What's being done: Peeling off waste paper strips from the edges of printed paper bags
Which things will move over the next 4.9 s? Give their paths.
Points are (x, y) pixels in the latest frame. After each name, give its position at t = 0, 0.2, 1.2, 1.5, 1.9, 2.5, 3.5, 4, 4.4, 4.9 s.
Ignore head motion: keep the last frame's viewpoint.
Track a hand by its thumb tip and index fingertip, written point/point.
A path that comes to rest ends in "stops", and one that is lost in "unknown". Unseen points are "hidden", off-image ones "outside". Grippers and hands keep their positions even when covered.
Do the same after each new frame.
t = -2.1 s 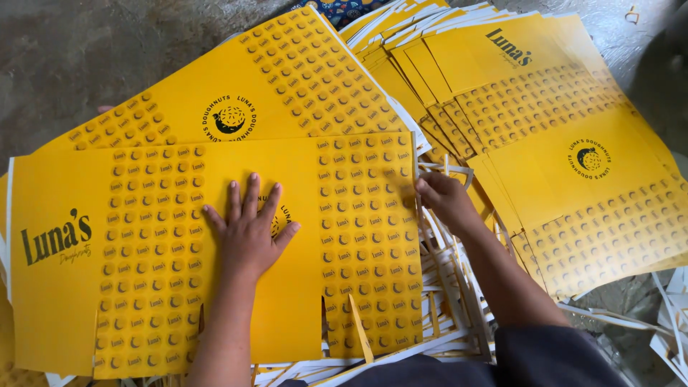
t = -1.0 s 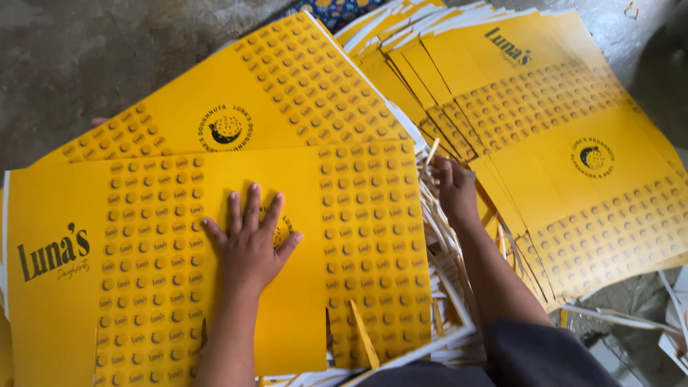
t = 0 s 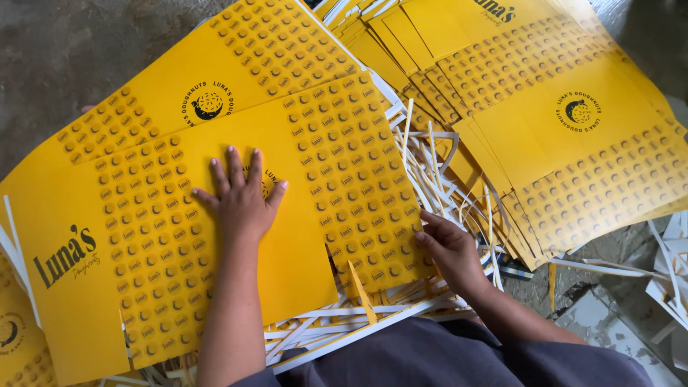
yellow printed paper bag sheet: (220, 226) (220, 227) (440, 68) (527, 100) (541, 102) (525, 108) hidden hidden hidden hidden
yellow printed paper bag sheet: (177, 108) (177, 108) (177, 108) (177, 108) (177, 108) (177, 108) (177, 187) (151, 195) (114, 181) (228, 136)
wide white paper strip: hidden hidden hidden hidden hidden hidden hidden hidden outside (202, 276)
left hand: (281, 178)/(255, 153) (281, 179)/(254, 153) (355, 211)/(341, 171) (350, 208)/(334, 171) (345, 205)/(330, 169) (234, 239)/(201, 213) (149, 327)/(143, 303) (136, 322)/(53, 358) outside (236, 347)/(237, 341)
right hand: (415, 236)/(418, 212) (411, 230)/(416, 201) (550, 202)/(558, 198) (571, 231)/(580, 235) (567, 232)/(625, 235) (517, 224)/(523, 208) (239, 253)/(215, 242) (205, 233)/(201, 231) (244, 165)/(235, 183) (243, 198)/(226, 192)

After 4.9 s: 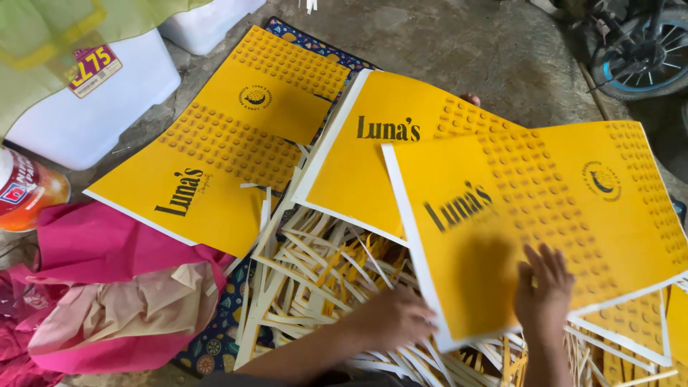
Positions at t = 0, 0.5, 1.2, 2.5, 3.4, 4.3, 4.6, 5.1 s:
yellow printed paper bag sheet: (543, 220) (545, 229) (539, 211) (552, 203) (562, 211) (563, 246) (567, 251) (568, 268)
wide white paper strip: (414, 247) (444, 301) (428, 302) (417, 273) (409, 254) (384, 278) (393, 270) (410, 255)
long white paper strip: hidden hidden hidden hidden hidden hidden (573, 349) (566, 371)
left hand: (433, 333)/(436, 331) (386, 253)/(385, 251) (384, 258)/(385, 268) (417, 282)/(411, 288) (423, 299)/(416, 305) (389, 289)/(376, 283) (444, 297)/(442, 257) (487, 285)/(496, 250)
right hand: (523, 266)/(524, 250) (468, 260)/(477, 236) (461, 244)/(468, 221) (492, 228)/(494, 210) (500, 214)/(503, 198) (515, 283)/(515, 281) (472, 329)/(455, 327) (477, 330)/(454, 337)

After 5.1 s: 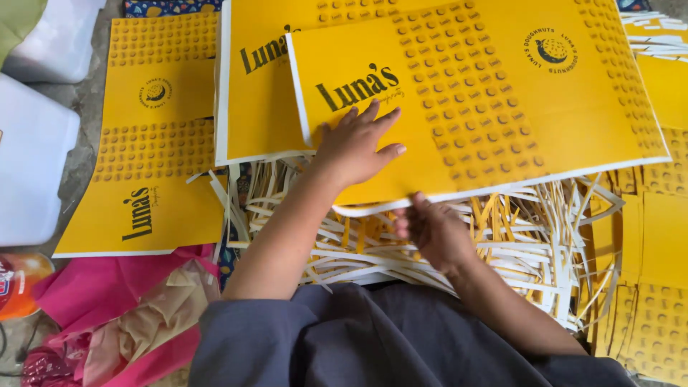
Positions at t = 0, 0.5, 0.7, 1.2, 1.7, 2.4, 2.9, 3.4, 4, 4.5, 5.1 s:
yellow printed paper bag sheet: (484, 91) (484, 106) (485, 108) (482, 123) (469, 139) (461, 136) (441, 136) (424, 132) (408, 123) (411, 126) (406, 123)
wide white paper strip: (286, 155) (281, 127) (281, 127) (281, 127) (281, 127) (281, 127) hidden hidden hidden hidden hidden
long white paper strip: (505, 186) (501, 203) (498, 202) (497, 219) (464, 242) (478, 239) (485, 234) (490, 237) (462, 241) (465, 244) (451, 276)
left hand: (399, 147)/(399, 110) (404, 128)/(393, 99) (400, 122)/(390, 91) (389, 129)/(384, 98) (443, 111)/(428, 76) (431, 105)/(420, 70) (407, 102)/(398, 69) (468, 113)/(455, 76) (453, 111)/(443, 76) (442, 112)/(438, 79) (434, 117)/(436, 81)
right hand: (419, 192)/(403, 209) (388, 213)/(380, 232) (393, 233)/(382, 252) (488, 214)/(484, 220) (456, 240)/(443, 243) (501, 239)/(477, 249) (531, 241)/(525, 253) (512, 244)/(485, 253) (553, 269)/(524, 270) (561, 272)/(544, 281) (565, 297)/(556, 313)

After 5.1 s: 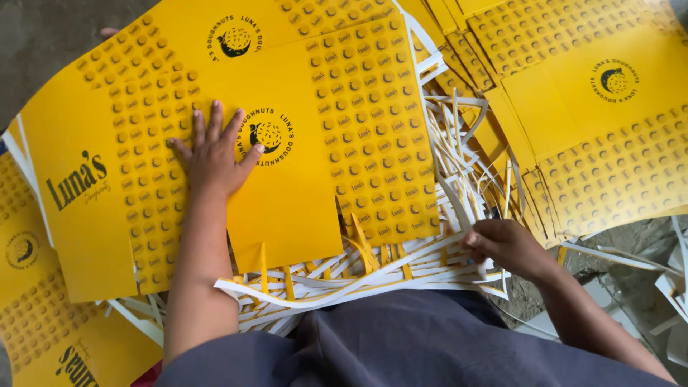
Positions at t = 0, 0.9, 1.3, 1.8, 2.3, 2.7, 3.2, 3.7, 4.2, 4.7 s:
yellow printed paper bag sheet: (237, 167) (236, 170) (238, 170) (238, 181) (231, 187) (231, 187) (232, 190) (239, 188) (230, 184) (385, 45)
long white paper strip: (349, 288) (339, 261) (339, 261) (339, 261) (339, 261) (339, 261) (339, 261) (339, 261) (339, 261) hidden
thin white paper strip: hidden (414, 90) (413, 91) (425, 118) (425, 112) (421, 85) (423, 74) (452, 47) hidden hidden
left hand: (258, 147)/(240, 110) (255, 145)/(235, 112) (255, 145)/(237, 112) (258, 149)/(240, 114) (258, 149)/(241, 116) (260, 150)/(241, 116) (260, 152)/(242, 118) (259, 153)/(241, 119) (261, 153)/(242, 117) (312, 195)/(300, 155)
right hand: (465, 237)/(467, 253) (433, 155)/(428, 167) (435, 156)/(425, 168) (454, 139)/(437, 149) (433, 124)/(434, 127) (420, 85)/(420, 91) (424, 58)/(423, 71) (455, 42)/(448, 48) (416, 158)/(414, 150) (554, 135)/(554, 150)

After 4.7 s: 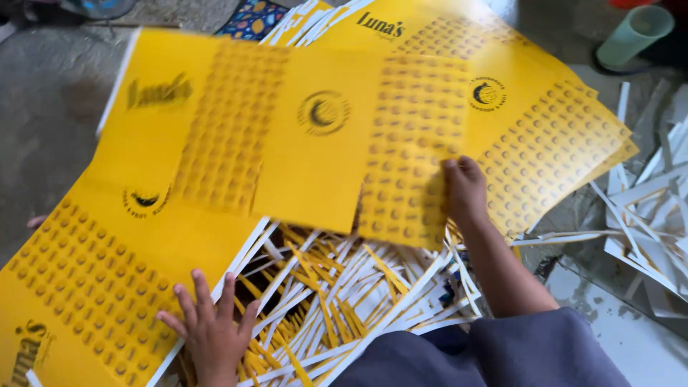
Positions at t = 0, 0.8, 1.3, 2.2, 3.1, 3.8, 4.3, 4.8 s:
yellow printed paper bag sheet: (296, 129) (449, 104) (424, 114) stops
yellow printed paper bag sheet: (118, 242) (118, 242) (118, 242) (118, 242) (117, 280) (126, 251) (108, 252) (163, 226)
white paper border strip: hidden hidden hidden hidden hidden outside outside (209, 359)
left hand: (257, 302)/(229, 274) (249, 297)/(221, 265) (223, 307)/(190, 278) outside/(128, 377) outside outside outside outside
right hand: (447, 162)/(452, 175) (543, 194)/(585, 187) (463, 192)/(478, 167) (223, 299)/(188, 279) (203, 293)/(201, 289) (240, 214)/(240, 213) (173, 298)/(159, 277) (195, 256)/(189, 250)

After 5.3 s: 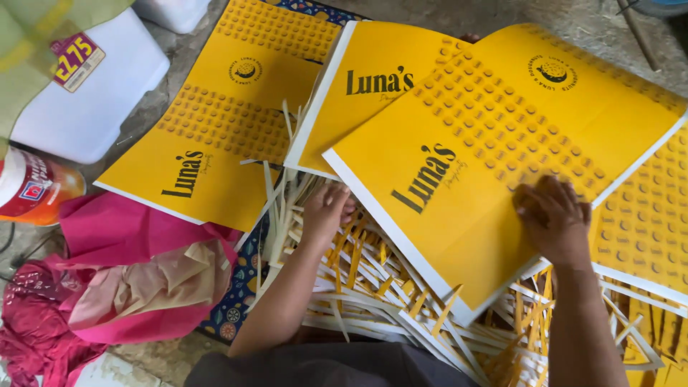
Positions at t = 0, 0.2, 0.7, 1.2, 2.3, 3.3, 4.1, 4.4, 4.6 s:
yellow printed paper bag sheet: (516, 145) (526, 149) (531, 145) (540, 140) (566, 148) (585, 168) (579, 178) stops
white paper border strip: (396, 236) (423, 257) (440, 262) (435, 246) (419, 195) (422, 169) (407, 168) (393, 209) (391, 219)
left hand: (347, 190)/(347, 193) (361, 195)/(356, 205) (374, 205)/(377, 214) (386, 213)/(385, 222) (433, 242)/(424, 248) (408, 224)/(406, 238) (438, 210)/(431, 213) (441, 172)/(445, 152) (439, 170)/(444, 152)
right hand: (523, 212)/(522, 189) (555, 214)/(548, 197) (481, 197)/(490, 165) (482, 180)/(494, 155) (483, 154)/(503, 137) (510, 156)/(527, 142) (446, 246)/(430, 255) (458, 238)/(444, 251) (452, 242)/(443, 256)

